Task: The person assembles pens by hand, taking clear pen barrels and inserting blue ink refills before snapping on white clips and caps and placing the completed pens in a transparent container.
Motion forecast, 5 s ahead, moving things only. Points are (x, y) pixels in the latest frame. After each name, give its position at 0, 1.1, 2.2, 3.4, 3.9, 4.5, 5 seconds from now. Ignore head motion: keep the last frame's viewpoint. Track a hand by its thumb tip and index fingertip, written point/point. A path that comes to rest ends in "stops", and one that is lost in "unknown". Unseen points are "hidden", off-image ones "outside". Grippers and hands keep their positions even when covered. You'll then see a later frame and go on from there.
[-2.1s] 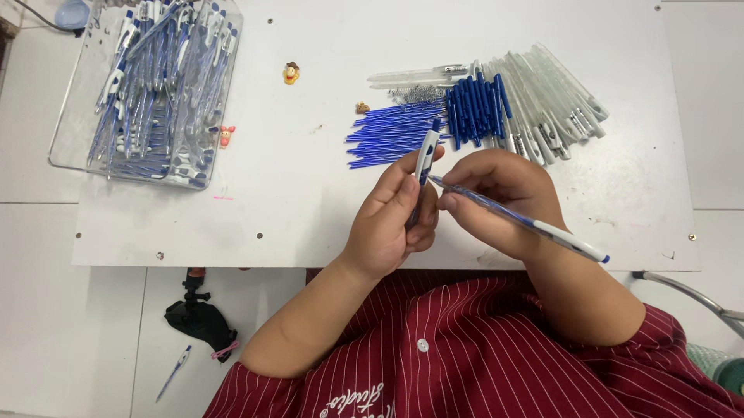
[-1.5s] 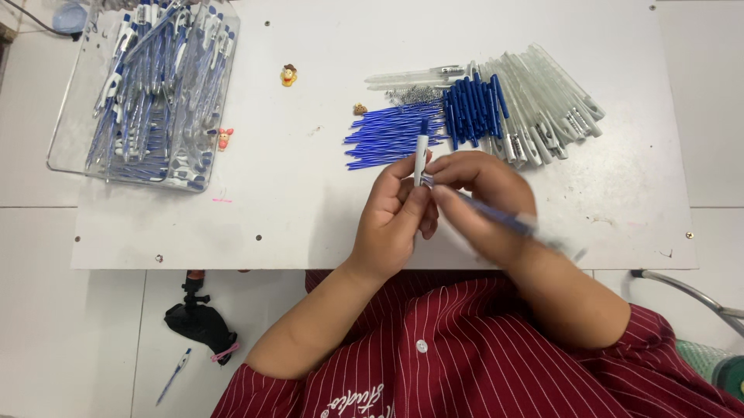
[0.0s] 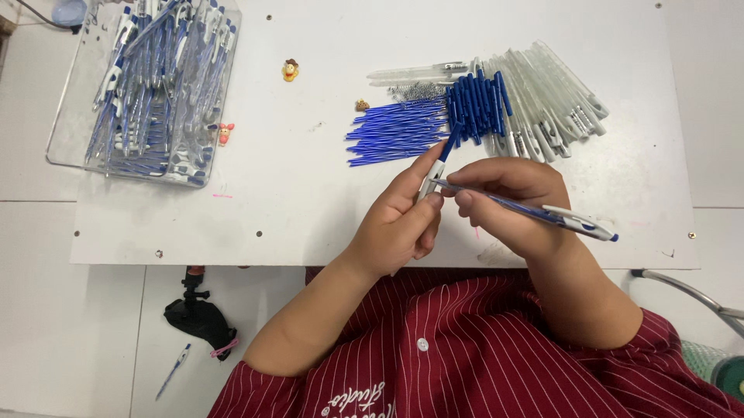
blue and white retractable pen: (523, 209) (510, 232) (503, 86) (723, 103) (533, 131) (459, 88) (415, 195)
clear pen with white clip: (427, 192) (426, 191) (391, 193) (591, 68) (489, 113) (443, 72) (425, 116)
dark blue pen plunger: (448, 147) (439, 141) (475, 98) hidden hidden hidden hidden
blue ink refill: hidden hidden hidden (432, 177) (397, 155) (395, 132) hidden
left hand: (434, 201)/(442, 145) (431, 197)/(434, 138) (402, 169)/(404, 137) (420, 189)/(436, 188) (396, 158)/(407, 151) (387, 129)/(388, 104) (317, 126)/(317, 122)
right hand: (458, 198)/(455, 178) (444, 190)/(434, 183) (481, 74)/(503, 62) (663, 14)/(634, 8) (462, 128)/(461, 133) (436, 83)/(463, 84) (388, 198)/(387, 166)

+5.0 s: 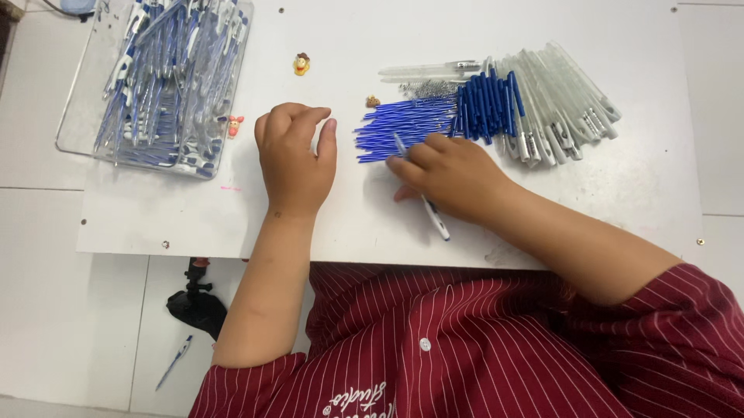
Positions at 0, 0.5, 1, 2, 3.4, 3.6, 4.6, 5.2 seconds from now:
blue and white retractable pen: (423, 193) (453, 212) (553, 182) (547, 173) (602, 145) (558, 163) (540, 182) (528, 183)
clear pen with white clip: (439, 113) (418, 161) (430, 161) stops
clear pen with white clip: hidden hidden hidden (470, 153) (438, 161) (450, 169) (423, 178) (432, 178)
dark blue pen plunger: hidden hidden hidden hidden hidden (487, 119) (464, 102) (468, 105)
left hand: (327, 121)/(327, 117) (200, 105)/(203, 99) (161, 123)/(169, 120) (469, 164)/(480, 173) (440, 162)/(448, 135) (445, 179)/(465, 131) (428, 183)/(451, 106) (435, 192)/(460, 115)
right hand: (396, 195)/(396, 163) (459, 186)/(429, 183) (537, 145)/(533, 143) (483, 128)/(465, 135) (532, 114)/(511, 103) (502, 120)/(483, 112) (463, 158)/(464, 136) (464, 147)/(470, 133)

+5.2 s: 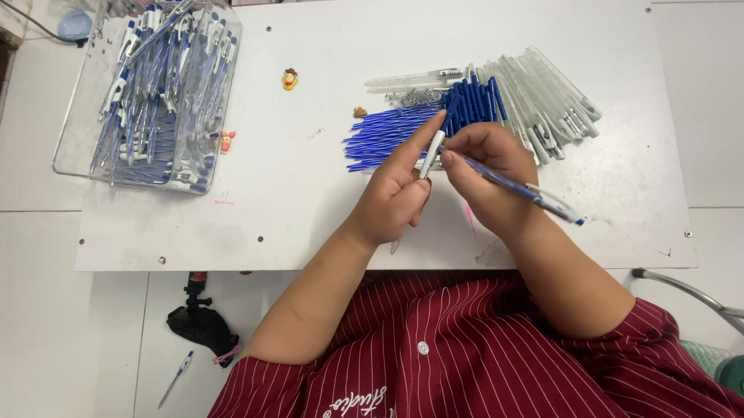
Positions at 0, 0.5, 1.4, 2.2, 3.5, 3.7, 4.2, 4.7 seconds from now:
blue and white retractable pen: (511, 186) (591, 144) (477, 214) (675, 114) (484, 98) (444, 115) (561, 92) (599, 96)
clear pen with white clip: (418, 186) (425, 195) (406, 163) (574, 71) hidden hidden hidden hidden
dark blue pen plunger: (449, 114) (510, 99) hidden hidden hidden hidden hidden hidden
blue ink refill: hidden hidden hidden (448, 177) (393, 143) (396, 143) hidden hidden
left hand: (422, 199)/(441, 123) (427, 198)/(457, 132) (400, 144)/(378, 105) (434, 188)/(448, 189) (377, 147)/(383, 143) (385, 151)/(390, 142) (173, 82)/(158, 71) (176, 113)/(163, 120)
right hand: (448, 154)/(453, 140) (517, 97)/(511, 102) (433, 200)/(419, 170) (599, 30)/(586, 53) (438, 90)/(443, 87) (425, 92)/(425, 87) (524, 73)/(530, 58) (552, 84)/(554, 79)

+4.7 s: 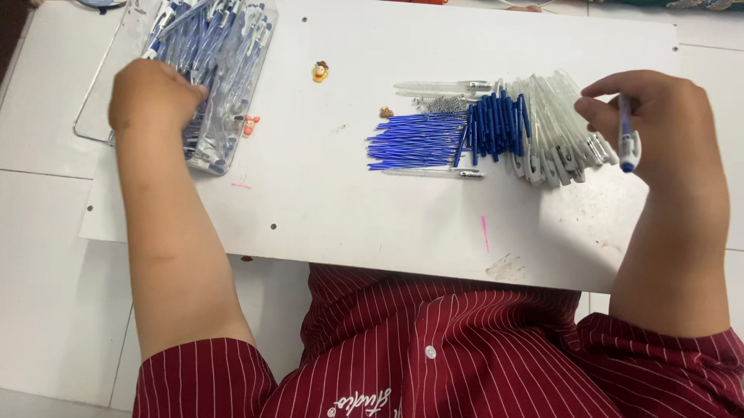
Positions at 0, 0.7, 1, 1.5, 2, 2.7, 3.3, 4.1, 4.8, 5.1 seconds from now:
blue and white retractable pen: (625, 123) (575, 185) (539, 184) (532, 193) (487, 234) (544, 234) (522, 234) (564, 210) (559, 212) (543, 214)
clear pen with white clip: (200, 104) (422, 124) (474, 203) (472, 228) (471, 182) (447, 193) (450, 188) (444, 231) (426, 220) (433, 220)
dark blue pen plunger: hidden hidden hidden hidden (424, 146) (451, 140) (458, 142) (484, 177) (473, 154) (468, 151)
left hand: (202, 90)/(188, 95) (376, 155)/(382, 131) (455, 205)/(464, 189) (462, 226)/(459, 218) (472, 188)/(443, 165) (452, 191)/(468, 167) (454, 198)/(457, 170) (448, 232)/(479, 179) (439, 220)/(464, 161) (440, 220)/(456, 158)
right hand: (580, 106)/(583, 102) (519, 137)/(530, 95) (477, 153)/(487, 139) (506, 145)/(509, 137) (463, 191)/(467, 178) (471, 200)/(472, 179) (461, 195)/(467, 188) (488, 176)/(481, 169) (492, 180)/(474, 162) (471, 191)/(481, 178)

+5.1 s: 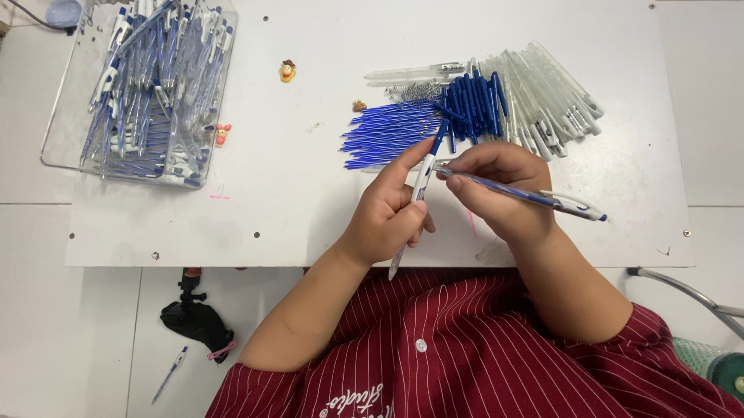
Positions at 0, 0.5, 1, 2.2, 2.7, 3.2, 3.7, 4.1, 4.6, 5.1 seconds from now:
blue and white retractable pen: (523, 195) (512, 200) (626, 112) (537, 206) (681, 138) (626, 74) (536, 136) (508, 105) (449, 105) (576, 97)
clear pen with white clip: (412, 212) (416, 211) (410, 208) (468, 169) (595, 74) (581, 74) hidden hidden hidden hidden
dark blue pen plunger: (439, 137) (437, 135) (542, 78) hidden hidden hidden hidden hidden hidden hidden
blue ink refill: hidden hidden hidden hidden (450, 178) (408, 156) (410, 158) (385, 143) hidden hidden
left hand: (418, 212)/(429, 146) (422, 210)/(430, 138) (419, 197)/(426, 141) (414, 173)/(427, 175) (432, 191)/(440, 195) (393, 173)/(400, 170) (395, 172)/(402, 167) (364, 144)/(368, 141) (337, 123)/(333, 111) (169, 114)/(144, 129)
right hand: (447, 179)/(456, 164) (442, 179)/(446, 168) (543, 62)/(532, 78) (471, 166)/(465, 153) (614, 58)/(598, 65) (576, 39)/(581, 39) (463, 109)/(461, 96) (451, 78)/(459, 83) (423, 83)/(435, 79) (543, 76)/(542, 69)

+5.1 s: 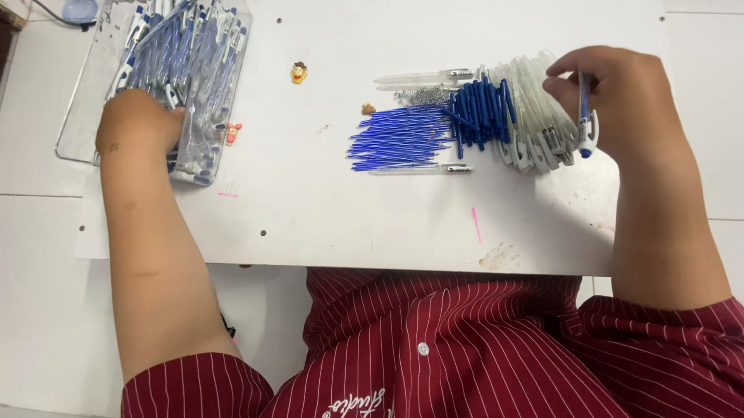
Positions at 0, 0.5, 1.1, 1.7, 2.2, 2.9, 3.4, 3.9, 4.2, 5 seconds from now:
blue and white retractable pen: (585, 107) (606, 127) (540, 175) (528, 184) (523, 181) (545, 168) (561, 170) (517, 180) (515, 182) (605, 113)
clear pen with white clip: hidden (130, 132) (463, 165) (429, 154) (436, 158) (433, 202) (404, 191) (405, 195) (410, 196) (426, 198)
dark blue pen plunger: hidden hidden hidden (428, 96) (440, 111) (443, 115) (446, 119) (441, 117) (446, 118) (534, 88)
left hand: (182, 112)/(156, 125) (132, 139)/(93, 149) (452, 187)/(469, 184) (430, 164)/(440, 140) (437, 171)/(445, 152) (436, 207)/(456, 174) (411, 198)/(439, 130) (414, 198)/(433, 126) (418, 199)/(437, 127) (431, 197)/(455, 139)
right hand: (553, 85)/(552, 78) (585, 103)/(579, 106) (473, 129)/(465, 130) (452, 161)/(454, 141) (431, 167)/(438, 152) (465, 129)/(454, 140) (488, 142)/(456, 128) (438, 165)/(445, 155) (438, 164)/(445, 153) (534, 71)/(533, 86)

